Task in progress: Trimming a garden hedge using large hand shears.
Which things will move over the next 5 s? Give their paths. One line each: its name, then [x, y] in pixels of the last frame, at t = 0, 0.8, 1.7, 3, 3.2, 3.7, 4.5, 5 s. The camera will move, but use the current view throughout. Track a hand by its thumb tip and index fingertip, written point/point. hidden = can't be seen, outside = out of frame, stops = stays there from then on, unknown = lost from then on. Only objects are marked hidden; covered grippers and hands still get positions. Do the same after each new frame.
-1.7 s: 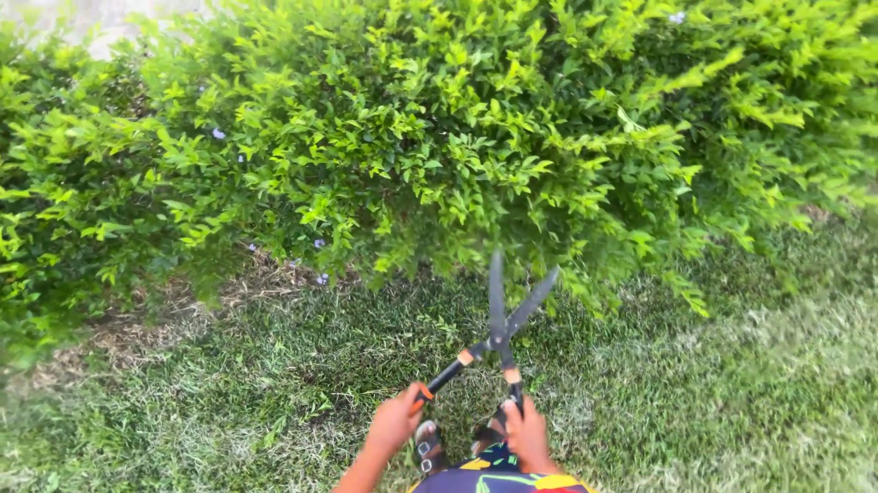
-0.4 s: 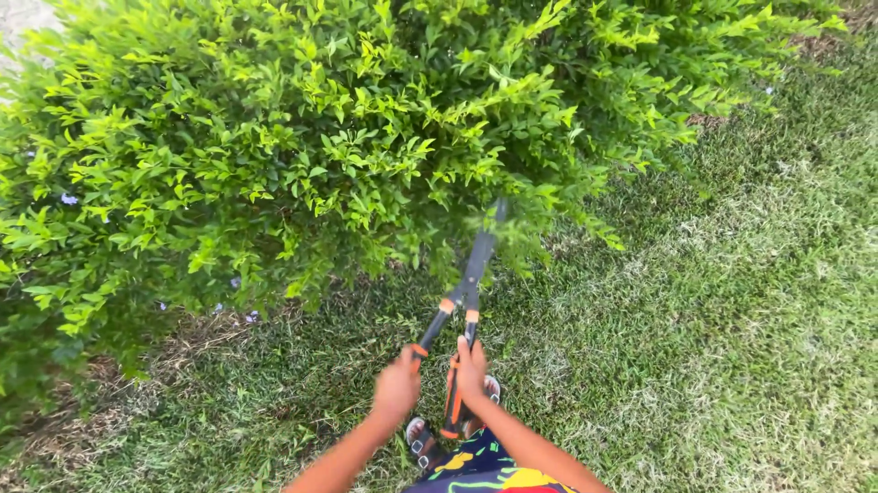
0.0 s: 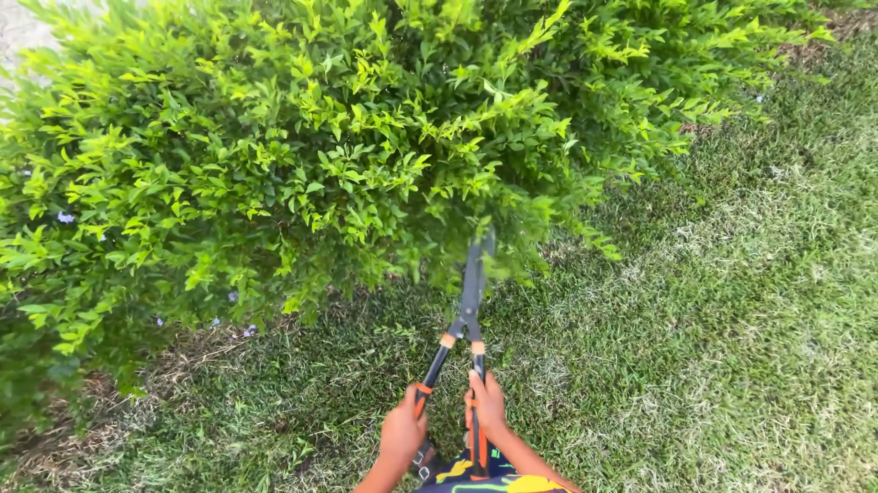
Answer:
hedge shears with orange and black handles: [466, 319] [476, 277] [452, 309] [495, 178] [501, 147] [485, 55] [626, 54] [772, 30]
left hand: [418, 408]/[413, 386] [383, 299]/[392, 286] [395, 406]/[384, 388] [452, 284]/[452, 286] [464, 264]/[466, 268] [466, 186]/[472, 197] [555, 201]/[544, 191] [551, 236]/[538, 227]
right hand: [472, 374]/[474, 384] [471, 334]/[468, 345] [454, 376]/[454, 383] [508, 277]/[509, 276] [526, 261]/[524, 259] [573, 253]/[555, 249] [585, 280]/[589, 284] [640, 266]/[646, 273]

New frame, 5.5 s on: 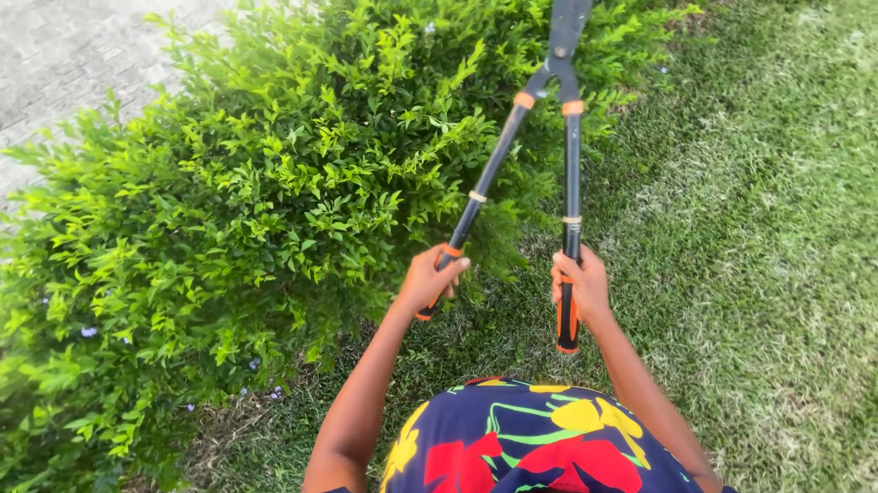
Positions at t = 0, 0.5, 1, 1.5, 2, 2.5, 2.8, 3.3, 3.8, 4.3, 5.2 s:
hedge shears with orange and black handles: [560, 56] [538, 132] [555, 189] [573, 216] [547, 254] [531, 248] [529, 237] [523, 253] [514, 253] [509, 236] [494, 275]
left hand: [468, 264]/[458, 265] [442, 302]/[433, 296] [452, 331]/[449, 319] [486, 349]/[478, 337] [477, 376]/[470, 366] [447, 328]/[437, 327] [469, 333]/[465, 328] [491, 370]/[482, 365] [446, 334]/[437, 333] [454, 262]/[447, 265] [422, 347]/[412, 343]
right hand: [558, 256]/[562, 259] [570, 297]/[573, 301] [590, 331]/[590, 336] [604, 358]/[613, 360] [584, 375]/[584, 388] [568, 350]/[568, 367] [545, 339]/[547, 355] [540, 351]/[539, 370] [546, 350]/[544, 371] [529, 317]/[526, 336] [536, 362]/[541, 381]

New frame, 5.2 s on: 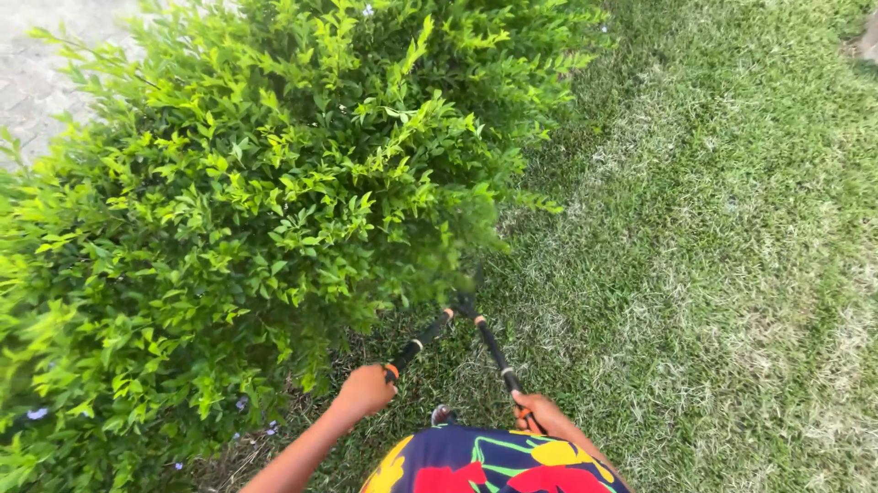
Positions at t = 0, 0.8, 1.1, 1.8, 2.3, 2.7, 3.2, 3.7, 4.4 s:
hedge shears with orange and black handles: [465, 304] [467, 299] [460, 285] [443, 273] [443, 278] [467, 287] [508, 292] [526, 232] [509, 214]
left hand: [390, 389]/[380, 384] [400, 439]/[394, 427] [407, 416]/[400, 406] [417, 389]/[411, 384] [438, 392]/[431, 390] [394, 430]/[392, 420] [381, 464]/[386, 443] [443, 361]/[438, 354] [481, 347]/[474, 339]
right hand: [513, 393]/[519, 413] [536, 351]/[547, 362] [511, 316]/[523, 326] [467, 294]/[476, 303] [469, 343]/[475, 348] [551, 341]/[563, 353] [640, 369]/[657, 391] [593, 249]/[609, 270] [528, 299]/[536, 309]

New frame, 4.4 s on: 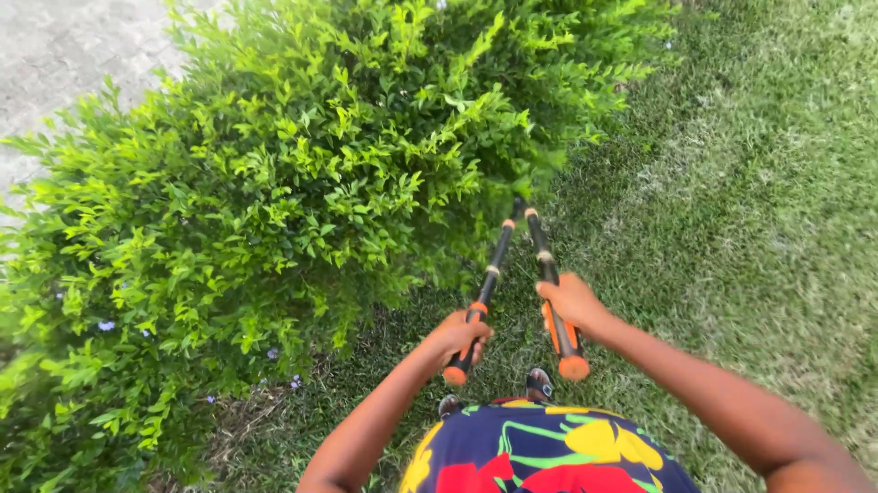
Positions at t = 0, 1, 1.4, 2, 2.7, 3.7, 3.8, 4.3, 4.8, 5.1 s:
hedge shears with orange and black handles: [520, 205] [496, 194] [454, 149] [420, 147] [417, 178] [470, 203] [475, 188] [471, 156] [449, 250] [409, 295]
left hand: [492, 334]/[485, 327] [394, 374]/[395, 355] [406, 320]/[401, 300] [421, 318]/[412, 310] [387, 371]/[382, 351] [384, 352]/[379, 338] [393, 334]/[390, 318] [452, 321]/[443, 308] [403, 443]/[402, 422] outside/[366, 477]
right hand: [539, 287]/[546, 297] [598, 351]/[591, 341] [534, 281]/[528, 279] [478, 284]/[477, 281] [517, 317]/[508, 309] [556, 339]/[545, 330] [549, 321]/[539, 314] [507, 296]/[505, 289] [545, 387]/[537, 373] [512, 424]/[505, 412]

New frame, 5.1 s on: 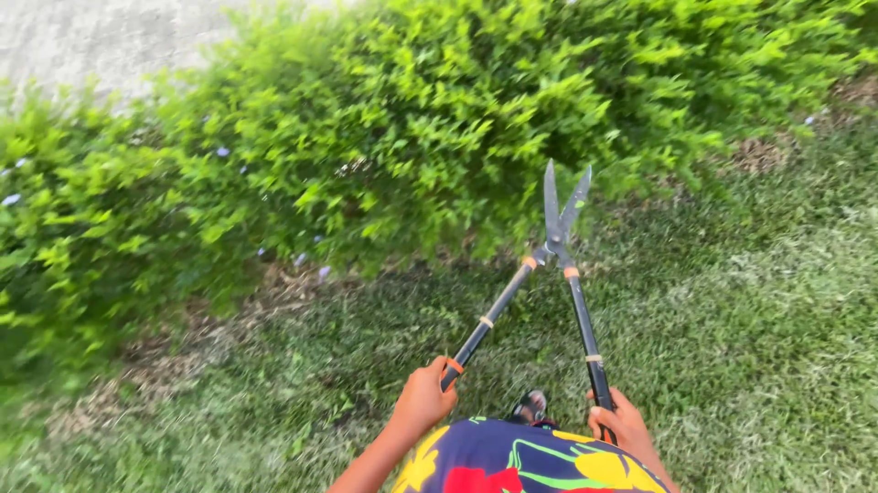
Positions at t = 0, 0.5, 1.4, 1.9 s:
hedge shears with orange and black handles: [556, 241] [463, 243] [361, 244] [279, 246]
left hand: [449, 388]/[452, 371] [374, 403]/[374, 390] [320, 428]/[318, 412] [244, 454]/[239, 441]
right hand: [594, 408]/[589, 395] [514, 401]/[510, 388] [454, 374]/[449, 362] [393, 376]/[390, 368]

